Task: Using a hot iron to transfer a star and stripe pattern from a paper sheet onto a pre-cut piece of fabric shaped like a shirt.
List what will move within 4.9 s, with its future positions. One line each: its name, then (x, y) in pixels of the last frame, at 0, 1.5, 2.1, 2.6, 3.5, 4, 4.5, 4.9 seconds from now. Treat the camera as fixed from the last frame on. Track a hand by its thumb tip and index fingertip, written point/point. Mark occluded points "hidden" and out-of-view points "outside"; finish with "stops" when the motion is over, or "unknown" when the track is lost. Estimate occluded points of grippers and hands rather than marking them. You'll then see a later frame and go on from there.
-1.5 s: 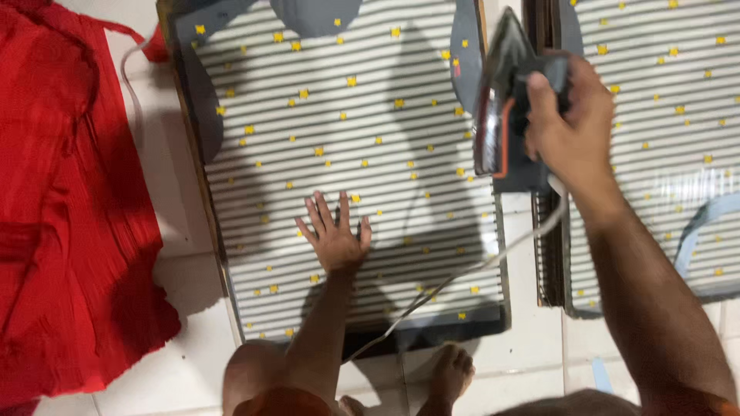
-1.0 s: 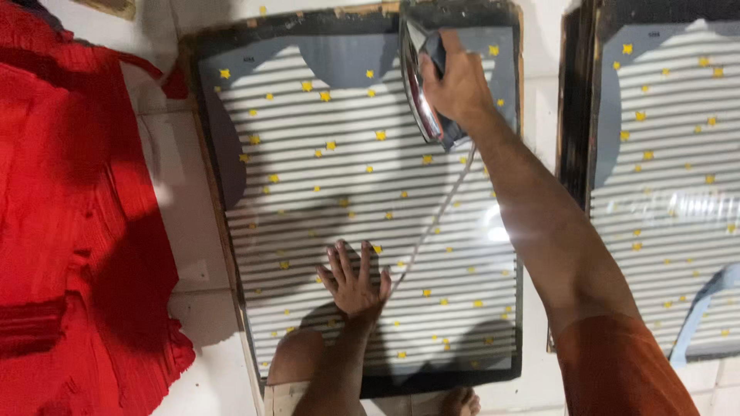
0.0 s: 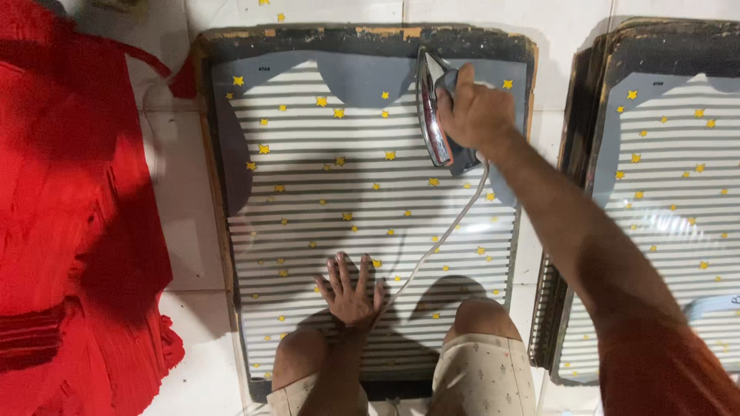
electric clothes iron: (446, 113) (441, 112) (505, 122) (443, 110) (410, 143) (409, 143) (348, 132) (339, 124)
right hand: (439, 93)/(470, 66) (435, 91)/(465, 68) (513, 95)/(548, 89) (440, 86)/(468, 70) (402, 140)/(419, 118) (402, 139)/(421, 113) (341, 124)/(353, 103) (331, 114)/(344, 86)

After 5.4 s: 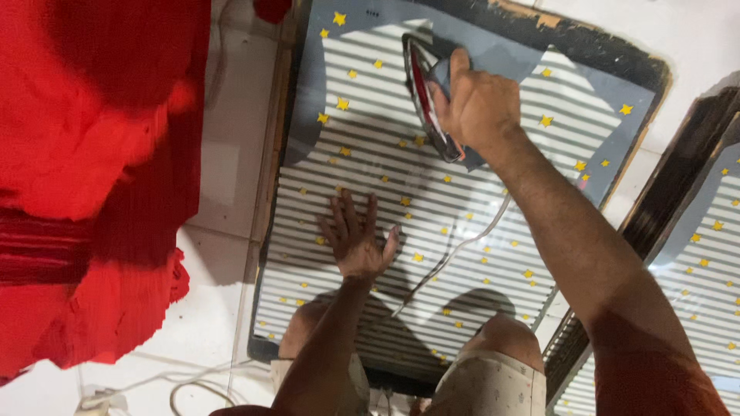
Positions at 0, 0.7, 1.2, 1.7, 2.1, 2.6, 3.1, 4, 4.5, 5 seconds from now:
electric clothes iron: (439, 99) (391, 99) (391, 91) (376, 129) (357, 99) (355, 87) (348, 115) (341, 138) (342, 138) (342, 162)
left hand: (397, 227)/(372, 196) (394, 226)/(368, 194) (372, 214)/(346, 184) (373, 214)/(345, 182) (371, 215)/(344, 182) (370, 214)/(343, 181) (363, 214)/(344, 182) (362, 218)/(330, 184) (341, 222)/(315, 192) (334, 223)/(317, 194)
right hand: (433, 86)/(463, 57) (407, 103)/(408, 57) (385, 81)/(408, 43) (378, 137)/(390, 101) (356, 115)/(371, 70) (354, 98)/(371, 56) (356, 119)/(365, 91) (339, 138)/(357, 115) (336, 135)/(359, 111) (335, 168)/(356, 143)

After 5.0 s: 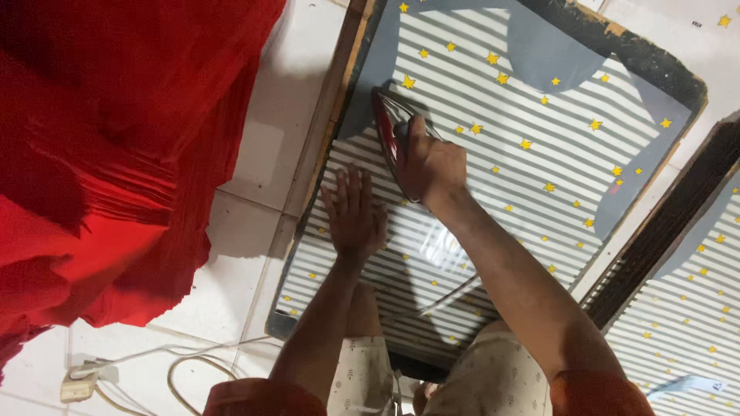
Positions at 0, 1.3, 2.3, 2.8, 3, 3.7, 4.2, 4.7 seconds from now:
electric clothes iron: (401, 143) (427, 100) (472, 123) (521, 169) (531, 167) (533, 165) (545, 172) (568, 228)
left hand: (380, 204)/(369, 172) (382, 189)/(369, 160) (421, 193)/(418, 162) (429, 191)/(422, 160) (418, 191)/(415, 162) (460, 215)/(457, 183) (459, 219)/(454, 188) (460, 219)/(450, 185)
right hand: (396, 148)/(415, 126) (434, 97)/(455, 59) (467, 132)/(494, 104) (515, 177)/(537, 160) (530, 161)/(554, 152) (532, 160)/(558, 151) (546, 170)/(554, 175) (564, 240)/(592, 232)

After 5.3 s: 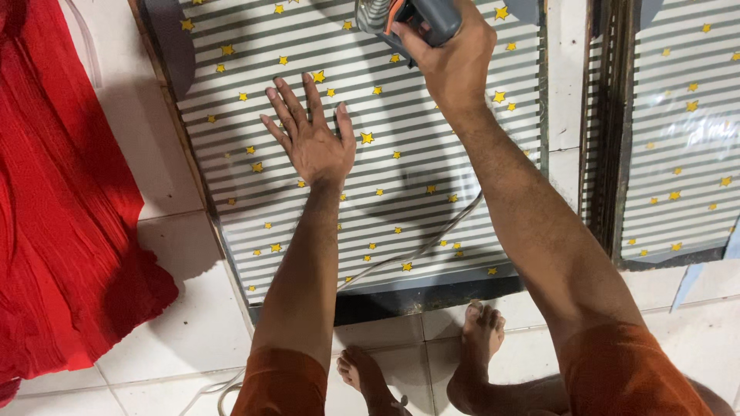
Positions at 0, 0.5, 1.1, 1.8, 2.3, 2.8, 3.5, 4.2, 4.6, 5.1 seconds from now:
electric clothes iron: (405, 21) (423, 28) (440, 34) (488, 42) (488, 16) (505, 12) (492, 87) (514, 84) (469, 91) (466, 79)
left hand: (339, 105)/(303, 75) (338, 106)/(303, 76) (337, 106)/(302, 74) (340, 107)/(306, 73) (340, 106)/(305, 72) (339, 103)/(303, 71) (345, 107)/(309, 78) (371, 187)/(340, 157) (381, 209)/(352, 180) (379, 207)/(353, 179)

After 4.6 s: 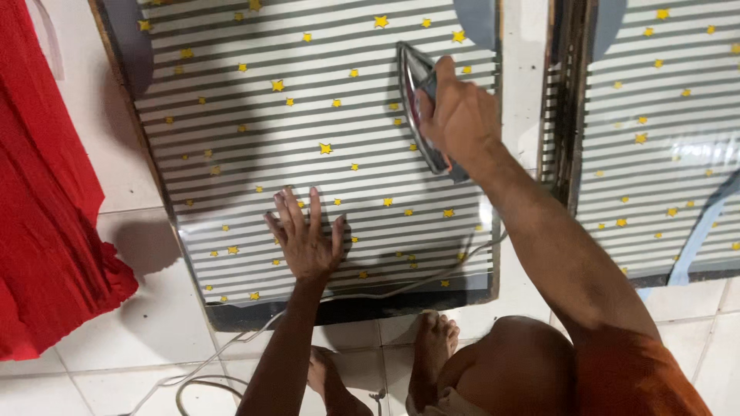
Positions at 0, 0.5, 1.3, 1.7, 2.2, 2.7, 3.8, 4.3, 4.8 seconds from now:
electric clothes iron: (428, 111) (426, 99) (406, 114) (408, 117) (355, 92) (351, 93) (287, 28) (285, 30) (282, 35)
left hand: (340, 219)/(313, 189) (339, 217)/(313, 188) (324, 221)/(298, 192) (325, 221)/(292, 194) (322, 221)/(291, 196) (296, 215)/(262, 193) stops
right hand: (423, 96)/(441, 79) (418, 79)/(440, 64) (399, 108)/(416, 92) (399, 111)/(416, 89) (349, 66)/(383, 39) (347, 67)/(368, 55) (256, 3)/outside (257, 5)/outside (248, 3)/outside

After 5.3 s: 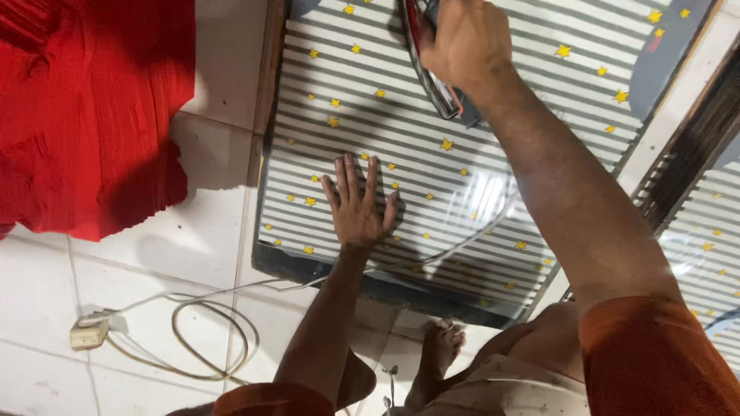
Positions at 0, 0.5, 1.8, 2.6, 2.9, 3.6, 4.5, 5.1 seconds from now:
electric clothes iron: (437, 53) (441, 71) (376, 33) (414, 69) (385, 14) (328, 56) (322, 108) (315, 75)
left hand: (394, 192)/(373, 160) (351, 197)/(322, 171) (334, 195)/(303, 169) (338, 194)/(307, 167) (338, 192)/(307, 167) (317, 201)/(289, 176) (301, 213)/(271, 192) (299, 213)/(269, 192)
right hand: (426, 28)/(445, 12) (429, 45)/(455, 28) (356, 0)/outside (409, 66)/(431, 28) (374, 2)/outside (302, 27)/(328, 8) (302, 90)/(323, 68) (295, 54)/(315, 47)

